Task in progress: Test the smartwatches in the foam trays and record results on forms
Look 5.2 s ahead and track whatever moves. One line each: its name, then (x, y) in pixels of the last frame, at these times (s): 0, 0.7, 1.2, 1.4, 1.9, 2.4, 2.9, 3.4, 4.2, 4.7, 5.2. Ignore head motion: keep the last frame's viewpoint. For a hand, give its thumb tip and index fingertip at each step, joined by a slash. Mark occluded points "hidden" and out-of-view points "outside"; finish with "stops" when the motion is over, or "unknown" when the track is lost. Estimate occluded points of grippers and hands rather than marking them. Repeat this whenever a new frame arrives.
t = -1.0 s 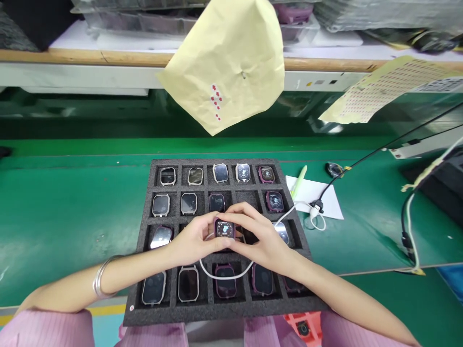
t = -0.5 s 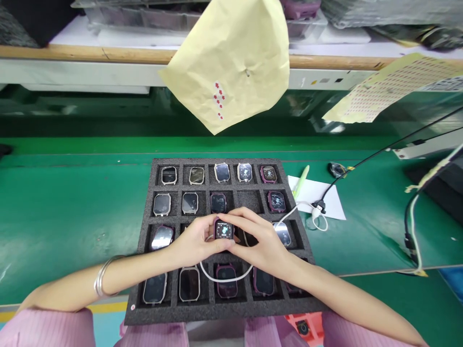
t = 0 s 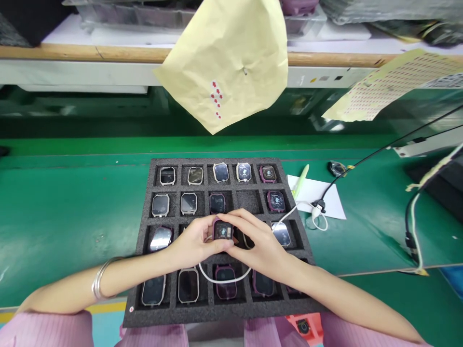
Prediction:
purple smartwatch: (224, 231) (226, 244) (225, 233) (225, 233) (229, 238) (229, 236) (226, 233) (227, 236) (226, 239) (229, 254) (226, 233)
left hand: (235, 243)/(234, 228) (236, 262)/(243, 252) (237, 245)/(236, 228) (238, 244)/(236, 230) (235, 246)/(244, 242) (235, 247)/(241, 231) (228, 237)/(230, 232) (227, 240)/(233, 227) (228, 244)/(230, 235) (230, 268)/(239, 255) (229, 238)/(233, 230)
right hand: (228, 238)/(218, 217) (238, 252)/(224, 231) (226, 250)/(217, 219) (226, 246)/(218, 219) (236, 254)/(222, 224) (236, 248)/(224, 221) (227, 249)/(218, 216) (234, 249)/(218, 217) (226, 263)/(217, 221) (244, 256)/(215, 230) (226, 253)/(218, 217)

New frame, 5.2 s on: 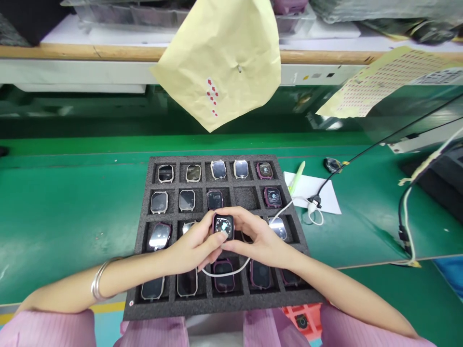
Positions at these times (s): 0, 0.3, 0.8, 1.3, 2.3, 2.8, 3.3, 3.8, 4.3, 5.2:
purple smartwatch: (224, 227) (224, 229) (226, 234) (225, 235) (225, 230) (227, 218) (222, 229) (224, 240) (225, 247) (225, 236)
left hand: (227, 231)/(230, 224) (228, 233)/(229, 229) (230, 239)/(230, 234) (226, 239)/(228, 238) (227, 235)/(230, 228) (225, 220)/(235, 220) (227, 234)/(233, 223) (223, 247)/(235, 236) (223, 261)/(236, 248) (228, 249)/(236, 227)
right hand: (224, 246)/(216, 212) (225, 245)/(217, 218) (226, 249)/(220, 223) (236, 244)/(220, 220) (226, 249)/(218, 212) (228, 229)/(222, 209) (224, 240)/(214, 217) (236, 237)/(223, 226) (237, 253)/(224, 233) (234, 249)/(222, 220)

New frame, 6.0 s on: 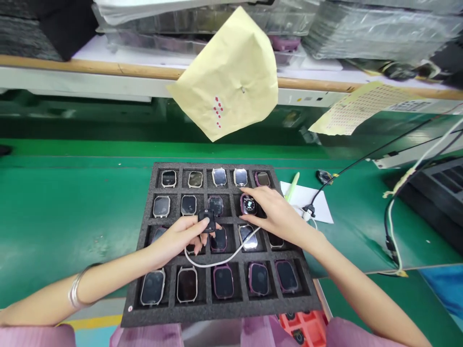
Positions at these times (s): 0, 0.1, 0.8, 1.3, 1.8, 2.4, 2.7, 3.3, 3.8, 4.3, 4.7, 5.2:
purple smartwatch: (216, 205) (216, 205) (219, 201) (203, 225) (202, 228) (205, 231) (206, 234) (205, 233) (205, 240) (220, 204) hidden hidden
silver smartwatch: (189, 205) (189, 205) (189, 205) (189, 205) (189, 205) (189, 205) (189, 205) (189, 205) (189, 205) (189, 205) (190, 200) (188, 223)
black charging puck with white cable: (207, 222) (206, 218) (202, 219) hidden hidden hidden hidden hidden hidden (182, 240) (190, 223) hidden
left hand: (212, 219)/(217, 231) (213, 229)/(217, 226) (212, 244)/(214, 222) (215, 235)/(211, 231) (212, 235)/(211, 229) (214, 239)/(212, 232) (215, 244)/(215, 233) (213, 245)/(212, 234) (213, 250)/(214, 231) (194, 257)/(196, 240) (201, 241)/(199, 221) (199, 253)/(195, 227)
right hand: (243, 217)/(240, 194) (240, 213)/(234, 199) (221, 213)/(214, 196) (208, 233)/(199, 217) (208, 238)/(196, 215) (205, 247)/(199, 219) (206, 244)/(200, 224) (206, 246)/(199, 223) (206, 258)/(200, 231) (214, 208)/(208, 193) (192, 209)/(192, 194) (194, 229)/(185, 214)

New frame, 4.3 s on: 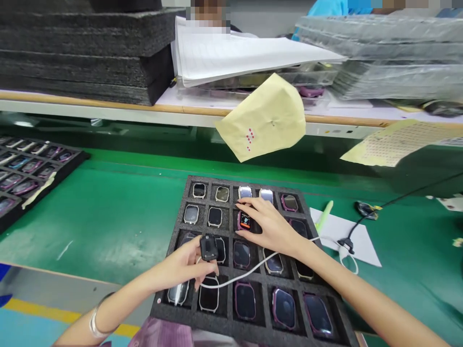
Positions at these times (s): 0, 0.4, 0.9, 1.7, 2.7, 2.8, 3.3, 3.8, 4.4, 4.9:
silver smartwatch: (215, 217) (215, 214) (216, 234) (214, 245) (214, 246) (214, 246) (221, 213) (222, 194) (223, 173) (223, 173)
silver smartwatch: (191, 214) (191, 214) (191, 214) (191, 214) (191, 214) (191, 214) (191, 214) (190, 207) (199, 242) (198, 254)
black charging puck with white cable: (209, 248) (216, 234) hidden hidden hidden hidden (195, 244) (197, 244) (190, 240) hidden
left hand: (220, 265)/(220, 251) (226, 253)/(224, 234) (224, 262)/(220, 239) (222, 250)/(220, 246) (222, 255)/(217, 247) (222, 254)/(217, 246) (195, 243)/(205, 248) (190, 233)/(207, 240) (189, 232)/(207, 240) (209, 265)/(205, 253)
right hand: (239, 224)/(234, 209) (216, 222)/(217, 208) (220, 239)/(213, 224) (216, 249)/(205, 230) (214, 255)/(208, 235) (215, 254)/(208, 235) (211, 218)/(207, 204) (190, 215)/(192, 205) (204, 247)/(196, 229) (201, 260)/(193, 243)

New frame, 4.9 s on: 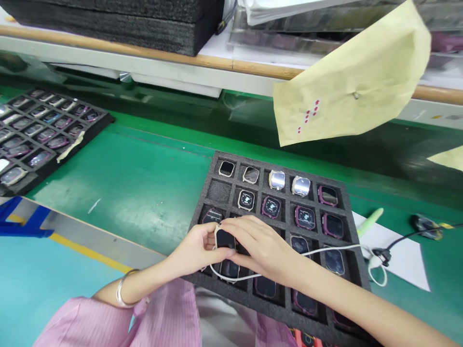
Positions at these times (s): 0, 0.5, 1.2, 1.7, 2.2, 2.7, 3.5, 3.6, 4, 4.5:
silver smartwatch: (225, 240) (220, 231) (240, 242) (248, 255) (243, 246) (241, 245) (245, 253) (256, 244) (233, 151) (230, 152)
purple smartwatch: (213, 216) (213, 216) (213, 216) (213, 216) (213, 216) (213, 216) (213, 216) (213, 216) (213, 216) (229, 171)
black foam tray of smartwatches: (270, 234) (269, 234) (275, 184) stops
left hand: (235, 253)/(230, 239) (230, 242)/(232, 234) (250, 252)/(242, 243) (252, 256)/(252, 256) (243, 249)/(243, 228) (241, 252)/(242, 229) (232, 256)/(245, 233) (235, 255)/(246, 235) (240, 254)/(248, 236) (239, 250)/(249, 230)
right hand: (227, 246)/(221, 228) (239, 308)/(231, 282) (265, 240)/(262, 227) (251, 262)/(243, 236) (243, 255)/(241, 230) (242, 257)/(239, 232) (252, 263)/(244, 244) (257, 251)/(249, 229) (234, 155)/(233, 144) (222, 176)/(231, 172)

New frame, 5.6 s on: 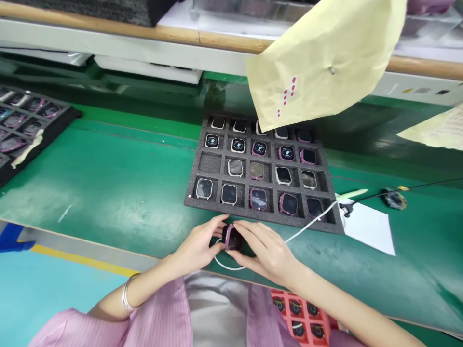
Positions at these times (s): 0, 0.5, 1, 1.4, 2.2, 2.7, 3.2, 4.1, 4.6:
purple smartwatch: (232, 237) (230, 236) (230, 236) (229, 242) (230, 241) (229, 177) (208, 159) stops
silver smartwatch: (235, 168) (235, 168) (235, 168) (235, 168) (235, 168) (235, 168) (235, 167) (233, 242) (230, 241)
left hand: (222, 242)/(231, 216) (226, 250)/(233, 218) (230, 241)/(229, 218) (232, 248)/(233, 222) (232, 257)/(233, 225) (225, 250)/(237, 230) (227, 250)/(238, 229) (225, 249)/(234, 218) (232, 248)/(232, 217)
right hand: (232, 247)/(232, 227) (230, 244)/(228, 226) (228, 249)/(227, 226) (242, 250)/(230, 234) (229, 250)/(227, 231) (225, 188)/(226, 168) (236, 174)/(232, 164) (237, 249)/(231, 234) (230, 251)/(225, 229)

